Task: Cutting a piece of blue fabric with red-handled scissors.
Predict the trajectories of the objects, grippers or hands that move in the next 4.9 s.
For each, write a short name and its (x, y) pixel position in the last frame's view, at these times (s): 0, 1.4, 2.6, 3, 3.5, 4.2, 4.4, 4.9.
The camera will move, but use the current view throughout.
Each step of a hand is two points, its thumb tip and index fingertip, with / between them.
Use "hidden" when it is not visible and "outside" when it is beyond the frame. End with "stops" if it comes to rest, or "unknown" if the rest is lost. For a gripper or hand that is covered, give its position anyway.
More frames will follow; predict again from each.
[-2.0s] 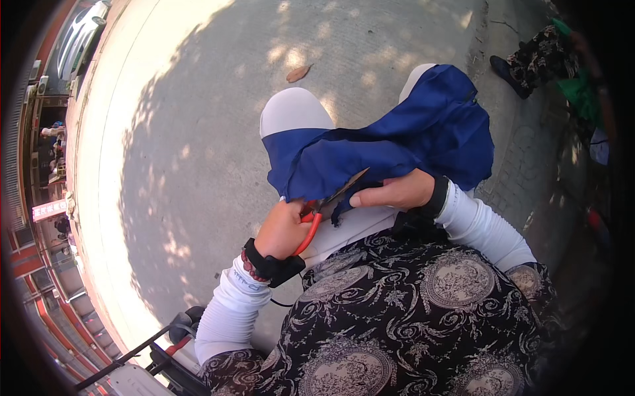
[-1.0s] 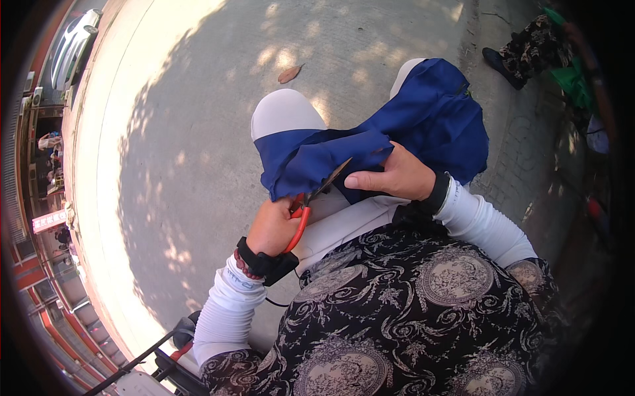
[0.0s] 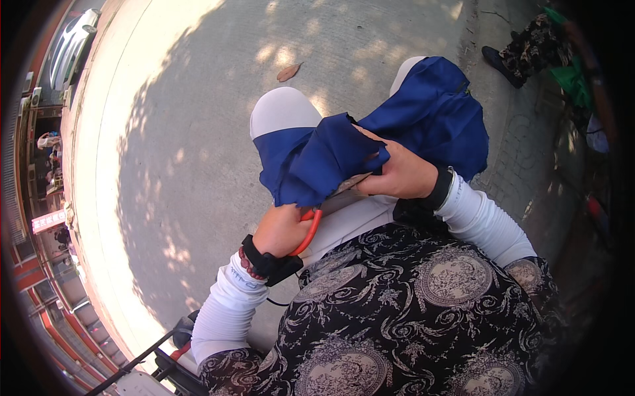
red-handled scissors: (319, 206) (327, 210) (333, 204) (286, 185) (250, 173) (279, 146) (269, 150) (256, 160)
large piece of blue fabric: (382, 134) (386, 139) (388, 140) (387, 141) (383, 142) (408, 151) (410, 139) (400, 143)
narrow strip of blue fabric: hidden (375, 183) (371, 185) (391, 143) (387, 130) (516, 159) (497, 172) (494, 186)
left hand: (313, 218)/(312, 208) (323, 223)/(315, 223) (328, 222)/(320, 219) (293, 208)/(302, 191) (264, 182)/(263, 161) (285, 160)/(280, 140) (279, 168)/(275, 148) (268, 173)/(263, 157)
right hand: (357, 186)/(338, 126) (362, 204)/(331, 142) (354, 207)/(326, 145) (376, 155)/(364, 150) (385, 129)/(374, 123) (529, 152)/(523, 145) (506, 173)/(503, 166) (503, 185)/(500, 182)

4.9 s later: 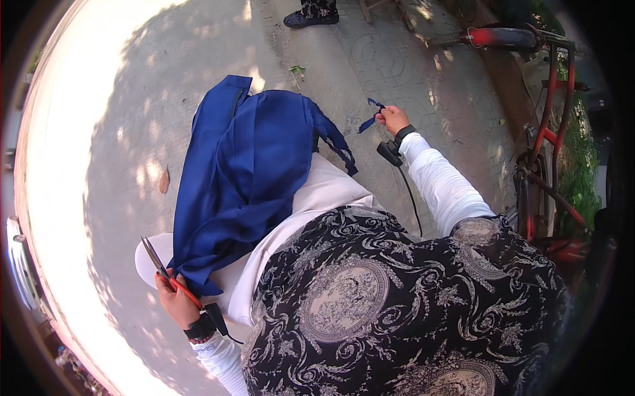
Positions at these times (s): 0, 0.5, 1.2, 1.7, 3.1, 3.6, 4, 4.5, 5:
red-handled scissors: (166, 275) (166, 292) (157, 289) (134, 320) (132, 308) (163, 303) (165, 300) (186, 298) (183, 298)
large piece of blue fabric: (248, 173) (241, 187) (241, 174) (215, 203) (192, 201) (222, 201) (216, 214) (214, 236) (215, 231)
narrow strip of blue fabric: (372, 117) (347, 148) hidden hidden hidden hidden hidden hidden hidden
left hand: (179, 278)/(169, 270) (178, 291)/(172, 287) (169, 283)/(163, 280) (141, 307)/(139, 306) (142, 297)/(142, 294) (177, 298)/(174, 294) (179, 293)/(175, 286) (197, 294)/(185, 290) (194, 293)/(188, 290)
right hand: (378, 109)/(376, 109) (346, 146)/(345, 142) (326, 143)/(317, 141) (297, 141)/(296, 148) (248, 14)/(231, 17) (290, 58)/(286, 58) (222, 240)/(205, 229) (200, 175)/(201, 171) (225, 138)/(223, 135)

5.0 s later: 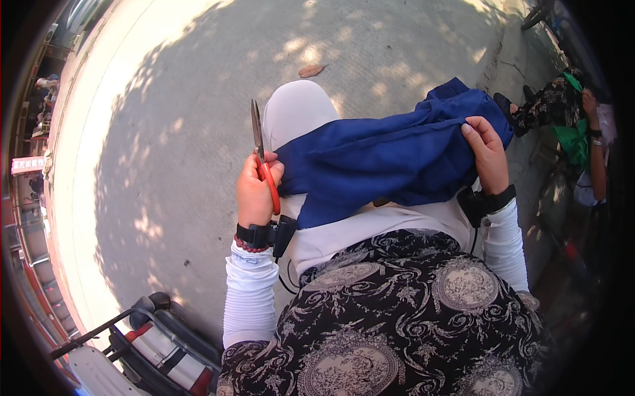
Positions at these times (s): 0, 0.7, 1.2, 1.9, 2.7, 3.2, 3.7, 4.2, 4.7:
red-handled scissors: (261, 158) (316, 126) (266, 122) (292, 141) (333, 168) (336, 169) (342, 160) (327, 156) (323, 156)
large piece of blue fabric: (387, 156) (401, 158) (402, 157) (413, 151) (415, 142) stops
left hand: (280, 167)/(275, 159) (315, 137)/(310, 129) (297, 140)/(293, 133) (326, 153)/(321, 134) (360, 181)/(359, 155) (362, 186)/(362, 161) (367, 176)/(362, 166) (351, 174)/(351, 173) (345, 171)/(346, 173)
right hand: (467, 127)/(462, 122) (468, 135)/(464, 133) (469, 140)/(466, 137) (446, 141)/(443, 123) (386, 164)/(383, 174) (383, 166)/(375, 173) (382, 171)/(375, 180) (386, 165)/(379, 177) (394, 151)/(387, 157)

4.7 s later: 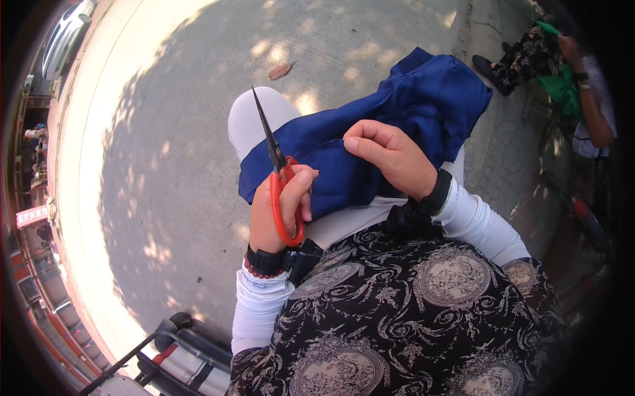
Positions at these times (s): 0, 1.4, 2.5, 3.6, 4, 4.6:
red-handled scissors: (279, 163) (221, 186) (137, 195) (189, 149) (210, 156) (227, 164)
large piece of blue fabric: (375, 134) (353, 139) (317, 143) (367, 135) (368, 121) (367, 134)
left hand: (303, 174)/(308, 175) (233, 184)/(232, 180) (161, 195)/(163, 185) (219, 166)/(234, 153) (239, 169)/(251, 161) (248, 173)/(251, 173)
right hand: (349, 144)/(345, 151) (397, 185)/(400, 189) (418, 106)/(405, 77) (374, 126)/(374, 136) (327, 158)/(335, 148) (351, 120)/(334, 125)

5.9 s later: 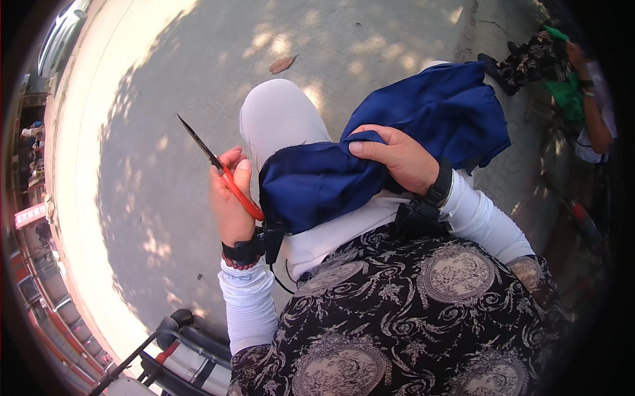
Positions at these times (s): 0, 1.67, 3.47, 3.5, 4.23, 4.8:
red-handled scissors: (219, 166) (310, 189) (297, 12) (288, 0) (270, 5) (266, 13)
large piece of blue fabric: (387, 144) (403, 140) (425, 86) (428, 85) (369, 75) (374, 112)
left hand: (250, 164)/(246, 157) (331, 193)/(331, 192) (323, 23)/(326, 22) (314, 14)/(320, 14) (288, 18)/(291, 22) (281, 28)/(286, 32)
right hand: (354, 146)/(345, 145) (343, 181)/(321, 165) (394, 1)/outside (398, 1)/outside (341, 21)/(336, 23) (468, 2)/(452, 2)

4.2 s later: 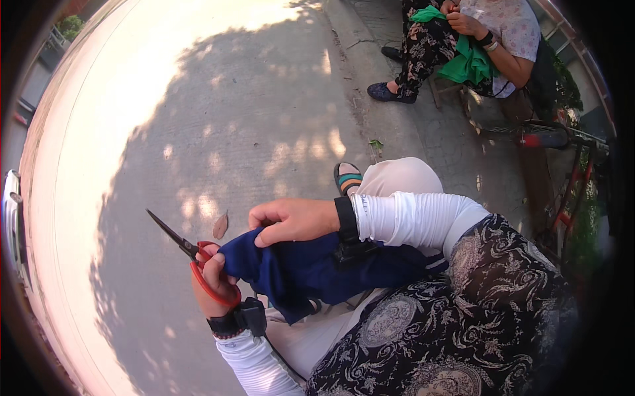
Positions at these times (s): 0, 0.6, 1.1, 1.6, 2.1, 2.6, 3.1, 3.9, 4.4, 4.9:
red-handled scissors: (192, 252) (193, 255) outside (259, 382) (228, 257) (227, 224) (217, 247) (205, 250) (209, 242) (200, 244)
large piece of blue fabric: (313, 269) (329, 267) (321, 320) (348, 387) (310, 307) (305, 286) (297, 297) (296, 267) (303, 266) (302, 263)
left hand: (216, 257)/(220, 254) (215, 260)/(219, 257) (194, 395)/(196, 384) (296, 385)/(293, 374) (249, 265)/(250, 264) (241, 228)/(243, 228) (234, 250)/(235, 249) (231, 254)/(234, 252) (234, 246)/(238, 244) (222, 244)/(224, 241)
right hand: (260, 246)/(256, 242) (349, 129)/(333, 138) unknown

